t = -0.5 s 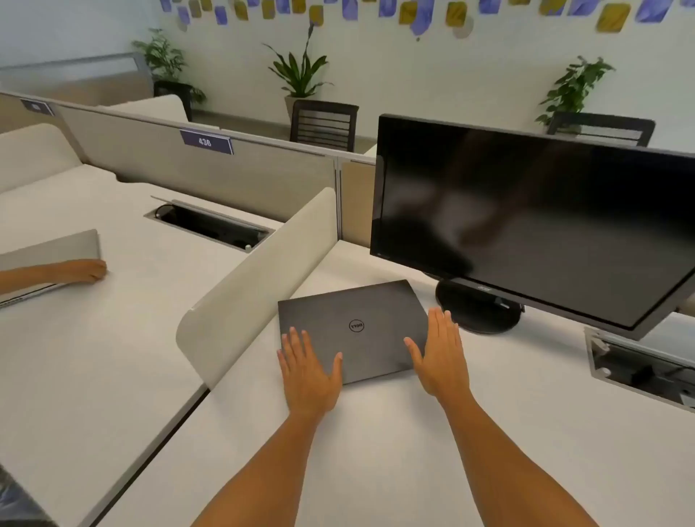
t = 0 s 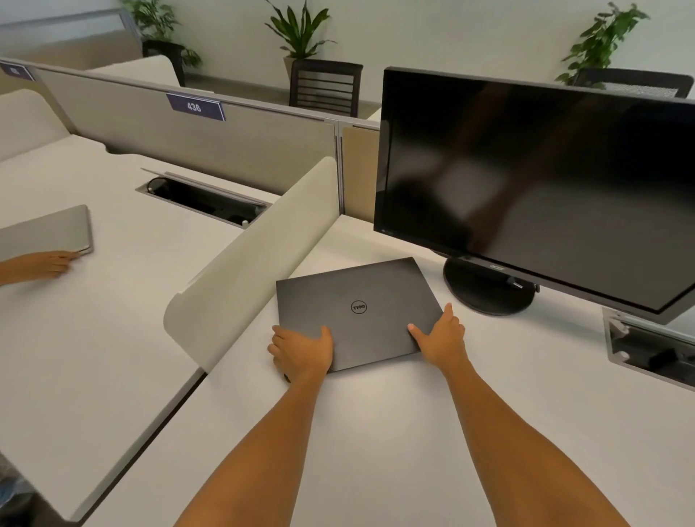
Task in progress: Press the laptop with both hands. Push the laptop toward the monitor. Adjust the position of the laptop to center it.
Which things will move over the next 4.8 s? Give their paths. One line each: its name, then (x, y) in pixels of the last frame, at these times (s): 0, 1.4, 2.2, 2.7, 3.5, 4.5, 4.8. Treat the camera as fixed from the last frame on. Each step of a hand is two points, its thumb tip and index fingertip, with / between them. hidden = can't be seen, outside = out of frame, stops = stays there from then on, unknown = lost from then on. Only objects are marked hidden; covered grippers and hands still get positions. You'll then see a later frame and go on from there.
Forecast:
dark gray Dell laptop: (359, 313) (425, 395) (477, 503) outside outside outside outside
left hand: (324, 328)/(274, 330) (389, 398)/(322, 375) (411, 504)/(357, 434) outside/(350, 456) (411, 518)/(373, 428) outside/(369, 436) outside/(368, 443)
right hand: (408, 324)/(449, 306) (490, 440)/(544, 419) outside outside outside outside outside

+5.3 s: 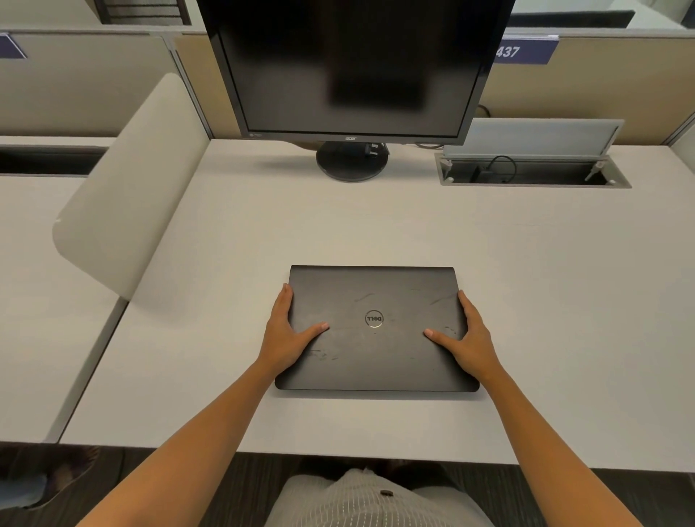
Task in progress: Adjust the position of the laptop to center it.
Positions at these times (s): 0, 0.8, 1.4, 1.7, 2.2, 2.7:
right hand: (426, 331)/(459, 292) (425, 324)/(459, 285) (426, 324)/(459, 286) (426, 325)/(459, 288) (428, 324)/(459, 287) (427, 315)/(453, 285)

